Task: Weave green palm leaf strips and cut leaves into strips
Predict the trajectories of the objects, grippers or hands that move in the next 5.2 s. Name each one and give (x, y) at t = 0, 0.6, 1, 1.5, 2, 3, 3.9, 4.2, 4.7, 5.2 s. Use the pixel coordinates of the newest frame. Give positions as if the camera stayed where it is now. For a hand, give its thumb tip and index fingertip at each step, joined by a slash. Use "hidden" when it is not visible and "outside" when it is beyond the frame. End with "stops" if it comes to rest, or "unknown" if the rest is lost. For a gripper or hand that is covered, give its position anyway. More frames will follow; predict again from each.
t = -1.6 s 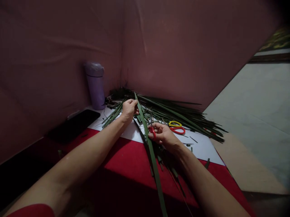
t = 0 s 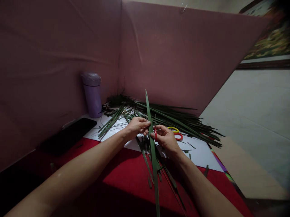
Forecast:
small red-handled scissors: (155, 131) (157, 130) (156, 130) (158, 129) (155, 136) stops
left hand: (153, 123)/(150, 127) (151, 121)/(148, 124) (151, 120)/(148, 124) (154, 125)/(150, 128) (148, 117)/(144, 119) (147, 118)/(144, 119) (146, 117)/(144, 118) (146, 117)/(144, 118) (147, 117)/(144, 118) (147, 119)/(146, 121)
right hand: (151, 133)/(153, 129) (153, 131)/(153, 129) (151, 134)/(153, 129) (153, 131)/(156, 127) (150, 136)/(150, 136) stops

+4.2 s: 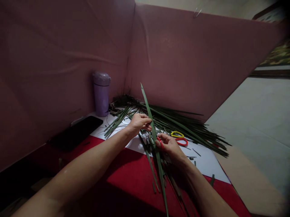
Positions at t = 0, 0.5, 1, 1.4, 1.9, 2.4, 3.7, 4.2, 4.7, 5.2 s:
left hand: (153, 120)/(151, 121) (154, 120)/(151, 121) (154, 122)/(152, 123) (154, 121)/(152, 122) (155, 123)/(153, 124) (155, 124)/(153, 125) (158, 127)/(154, 128) (154, 123)/(152, 124) (155, 124)/(153, 125) (156, 125)/(154, 126)

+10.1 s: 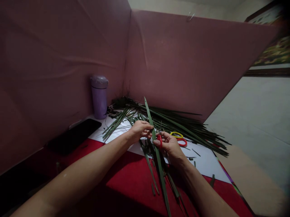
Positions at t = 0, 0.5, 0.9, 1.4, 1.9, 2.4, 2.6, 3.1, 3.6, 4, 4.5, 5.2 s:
right hand: (155, 141)/(157, 135) (155, 140)/(157, 135) (155, 140)/(157, 135) (155, 141)/(155, 141) (155, 141)/(155, 141) (154, 141)/(153, 140) (154, 141)/(153, 140) (154, 140)/(153, 140) (154, 139)/(154, 140) (155, 138)/(155, 138) (155, 138)/(155, 139) (154, 141)/(154, 135)

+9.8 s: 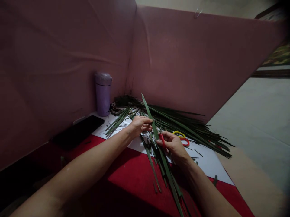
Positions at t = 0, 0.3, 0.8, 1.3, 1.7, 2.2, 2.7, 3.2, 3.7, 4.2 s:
left hand: (153, 122)/(152, 121) (153, 122)/(152, 122) (154, 122)/(152, 122) (155, 124)/(153, 122) (154, 124)/(153, 123) (155, 124)/(153, 123) (157, 127)/(155, 126) (156, 127)/(155, 126) (156, 127)/(154, 125) (152, 124)/(151, 123)
right hand: (157, 141)/(158, 134) (157, 142)/(158, 135) (157, 142)/(159, 135) (158, 139)/(157, 140) (157, 139)/(155, 139) (157, 141)/(154, 138) (158, 139)/(155, 138) (158, 137)/(156, 138) (157, 140)/(154, 138) (159, 137)/(157, 135)

